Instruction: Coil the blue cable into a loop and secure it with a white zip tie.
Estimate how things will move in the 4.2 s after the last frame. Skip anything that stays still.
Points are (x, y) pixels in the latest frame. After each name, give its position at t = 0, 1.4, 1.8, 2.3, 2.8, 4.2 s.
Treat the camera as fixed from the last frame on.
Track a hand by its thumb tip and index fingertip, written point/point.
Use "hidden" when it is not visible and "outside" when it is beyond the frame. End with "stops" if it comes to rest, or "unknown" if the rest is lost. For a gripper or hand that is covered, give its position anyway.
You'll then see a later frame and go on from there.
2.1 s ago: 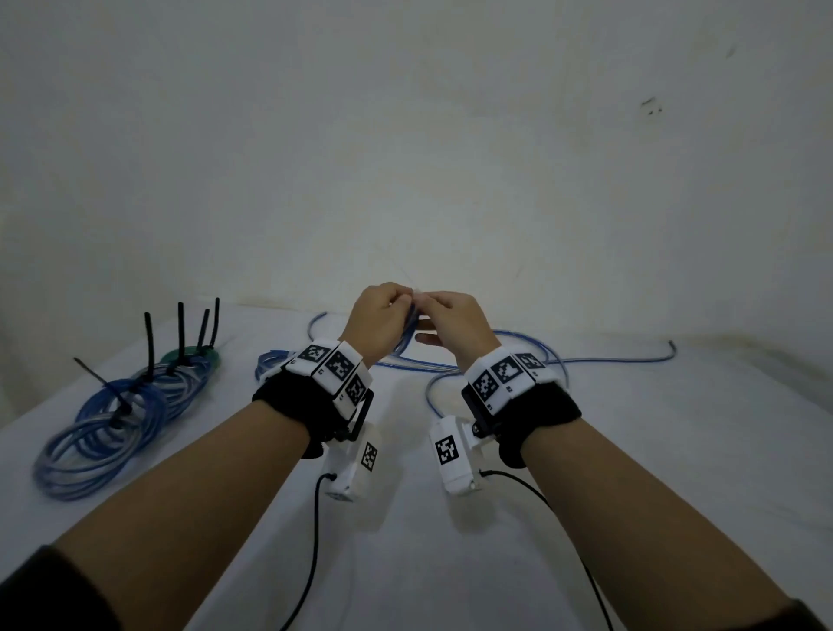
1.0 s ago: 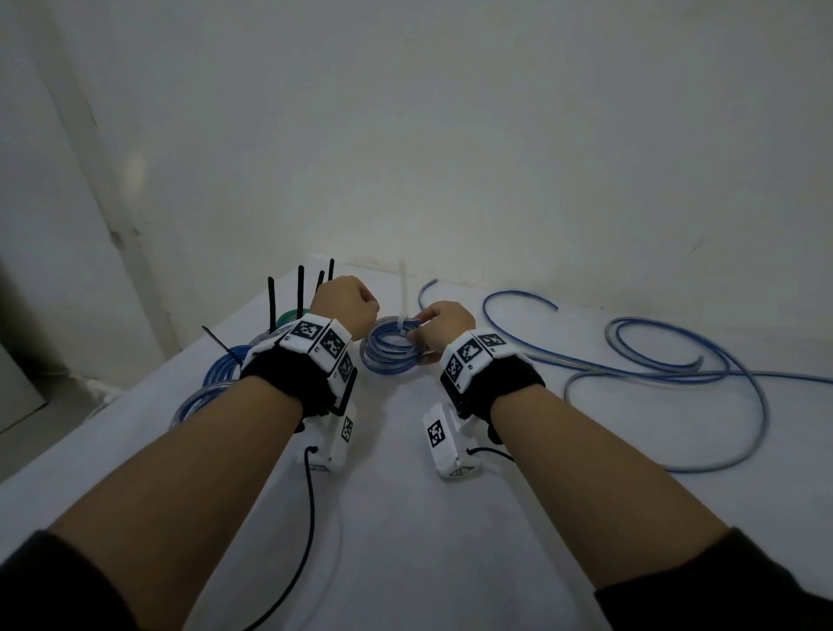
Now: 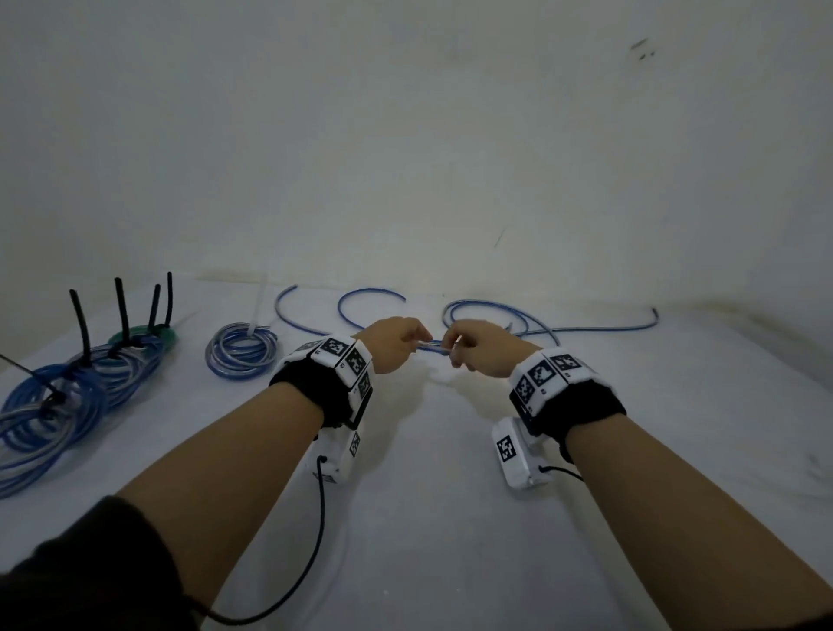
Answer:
blue cable: (436, 346) (418, 298) (426, 309) (437, 303) (428, 307) (390, 279)
left hand: (414, 341)/(422, 337) (417, 262)/(421, 266) (405, 285)/(407, 293) (414, 289)/(429, 316) (416, 291)/(429, 321) (391, 255)/(387, 262)
right hand: (454, 354)/(447, 354) (432, 306)/(424, 308) (441, 307)/(442, 311) (460, 290)/(448, 295) (442, 282)/(433, 289) (411, 301)/(396, 308)

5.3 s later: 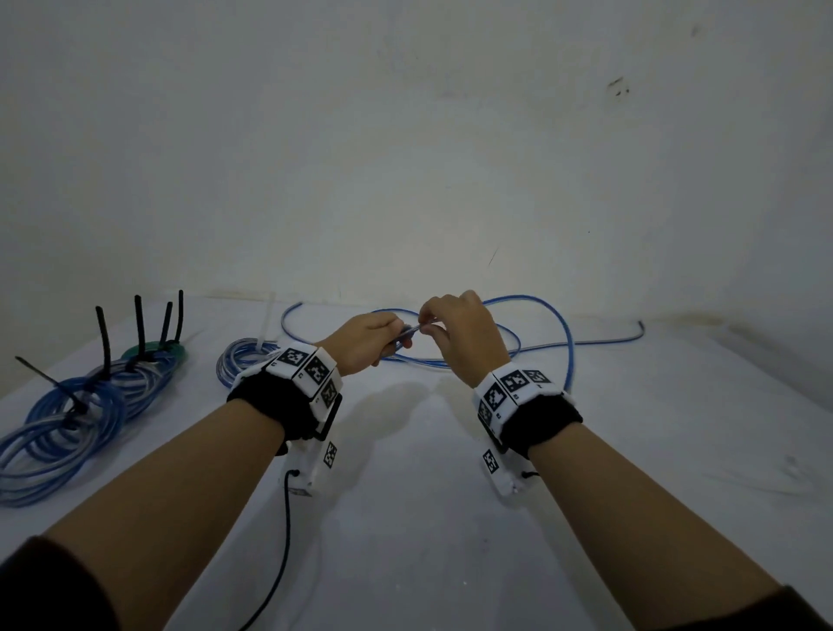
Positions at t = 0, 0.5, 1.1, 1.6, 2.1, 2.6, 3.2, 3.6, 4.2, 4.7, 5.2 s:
blue cable: (411, 330) (400, 337) (402, 331) (401, 296) (401, 274) (370, 247) (381, 302) (395, 326) (392, 314) (383, 295) (377, 289)
left hand: (401, 317)/(410, 343) (399, 301)/(407, 333) (392, 294)/(394, 318) (384, 272)/(393, 285) (388, 254)/(401, 266) (369, 228)/(383, 240) (380, 297)/(378, 313) (394, 306)/(393, 330) (380, 277)/(384, 300) (369, 269)/(382, 276) (344, 239)/(388, 272)
right hand: (424, 323)/(424, 322) (417, 318)/(412, 326) (451, 322)/(446, 321) (470, 314)/(465, 317) (464, 310)/(450, 307) (421, 298)/(401, 305) (421, 312)/(418, 310) (406, 319)/(403, 323) (438, 321)/(434, 325) (440, 336)/(434, 329) (411, 349)/(402, 337)

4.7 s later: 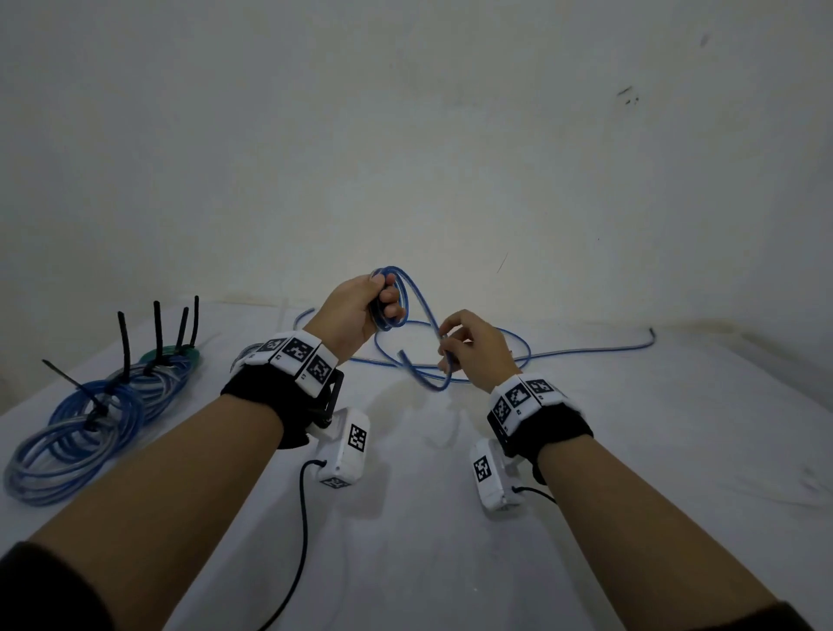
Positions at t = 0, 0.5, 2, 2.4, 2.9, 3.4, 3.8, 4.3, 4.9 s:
blue cable: (394, 302) (388, 296) (419, 341) (426, 341) (433, 343) (427, 341) (422, 342) (432, 337) (543, 350)
left hand: (381, 276)/(394, 283) (357, 246)/(400, 279) (417, 290)/(421, 312) (412, 300)/(424, 308) (415, 304)/(434, 318) (426, 293)/(428, 321) (411, 295)/(416, 319) (426, 290)/(425, 317) (536, 307)/(541, 328)
right hand: (450, 342)/(445, 335) (422, 355)/(413, 343) (432, 314)/(418, 292) (434, 316)/(423, 294) (439, 296)/(429, 299) (443, 297)/(434, 305) (441, 299)/(425, 306) (442, 293)/(424, 301) (556, 308)/(559, 312)

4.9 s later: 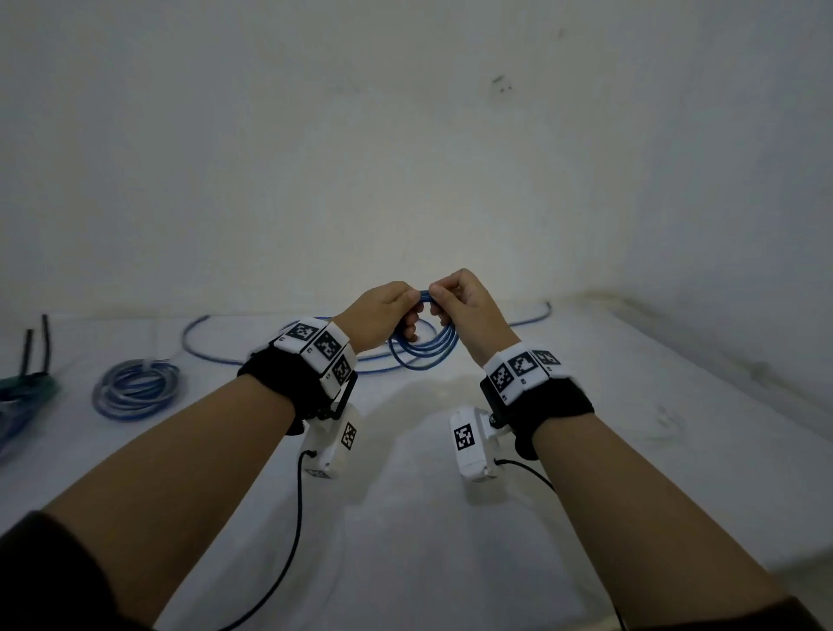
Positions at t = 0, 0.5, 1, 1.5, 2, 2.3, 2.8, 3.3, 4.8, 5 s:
blue cable: (423, 332) (561, 359) (565, 360) (493, 338) (348, 311) (337, 306) (351, 316) (341, 316) stops
white zip tie: hidden hidden hidden (550, 331) (405, 270) (375, 277) (379, 290) (360, 301) (356, 311) (355, 313)
left hand: (413, 290)/(418, 310) (548, 319)/(554, 339) (555, 319)/(561, 339) (478, 298)/(486, 320) (329, 278)/(339, 295) (317, 277)/(325, 291) (338, 281)/(346, 296) (328, 284)/(340, 296) (339, 297)/(343, 293) (337, 297)/(343, 292)
right hand: (433, 289)/(434, 293) (606, 346)/(599, 357) (639, 443)/(637, 431) (548, 324)/(556, 325) (398, 285)/(400, 284) (367, 293)/(369, 292) (369, 296)/(368, 292) (355, 308)/(356, 299) (359, 303)/(361, 311) (359, 301)/(361, 309)

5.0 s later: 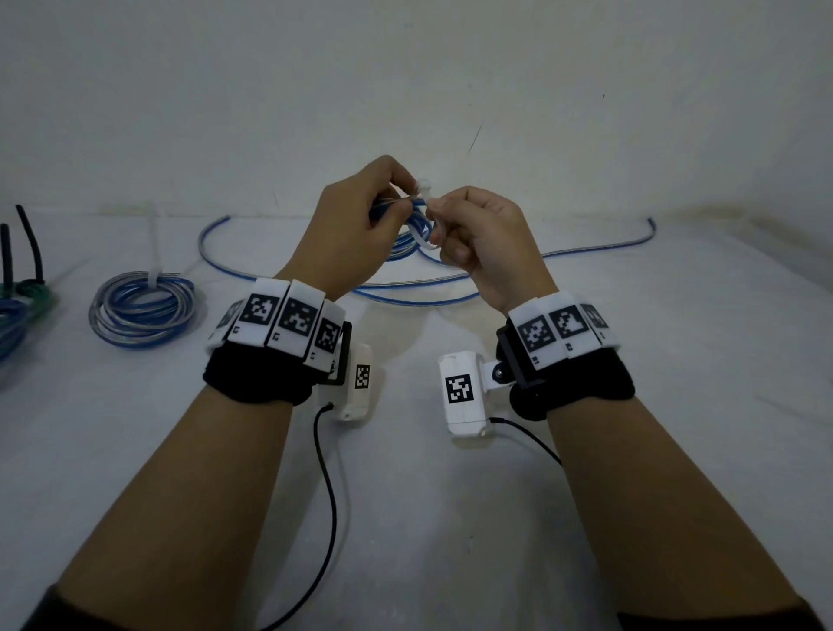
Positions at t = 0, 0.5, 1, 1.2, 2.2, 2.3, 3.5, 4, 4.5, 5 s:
blue cable: (405, 232) (405, 229) (410, 242) (406, 249) (410, 260) (404, 256) (297, 231) (119, 274) (73, 322) (74, 326)
white zip tie: (427, 224) (428, 218) (429, 230) (427, 236) (425, 206) (416, 205) (307, 191) (117, 192) (112, 257) (102, 272)
left hand: (402, 199)/(410, 191) (399, 196)/(408, 191) (404, 207)/(413, 205) (410, 217)/(418, 218) (409, 208)/(417, 215) (402, 201)/(412, 206) (300, 208)/(314, 188) (117, 217)/(130, 198) (78, 281)/(75, 281) (93, 116)/(111, 118)
right hand: (434, 206)/(438, 218) (437, 203)/(438, 220) (434, 195)/(431, 202) (433, 204)/(429, 215) (423, 174)/(427, 196) (414, 174)/(413, 198) (314, 198)/(312, 203) (174, 235)/(153, 236) (131, 314)/(122, 306) (255, 286)/(272, 285)

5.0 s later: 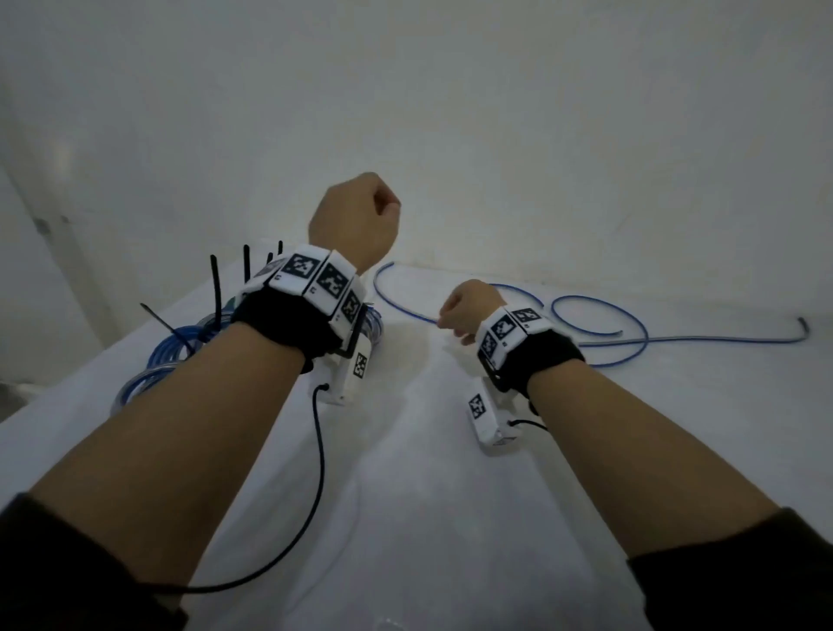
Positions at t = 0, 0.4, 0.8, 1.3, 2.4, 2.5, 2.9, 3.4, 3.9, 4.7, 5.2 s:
blue cable: (605, 362) (605, 362) (610, 281) (697, 228) (660, 200) (646, 204) (575, 293) (611, 301) (657, 288) (621, 267) (574, 223)
left hand: (387, 199)/(391, 200) (507, 273)/(505, 271) (520, 288)/(523, 284) (573, 264)/(577, 271) (541, 198)/(564, 213) (526, 222)/(556, 213) (524, 204)/(548, 209) (533, 280)/(542, 302) (557, 279)/(572, 308) (528, 223)/(533, 249) (496, 195)/(516, 202)
right hand: (434, 324)/(443, 325) (537, 355)/(537, 356) (612, 290)/(610, 296) (671, 236)/(654, 243) (620, 281)/(601, 288) (622, 282)/(602, 285) (560, 312)/(550, 313) (567, 284)/(559, 286) (590, 276)/(588, 274) (572, 271)/(575, 278) (585, 297)/(575, 288)

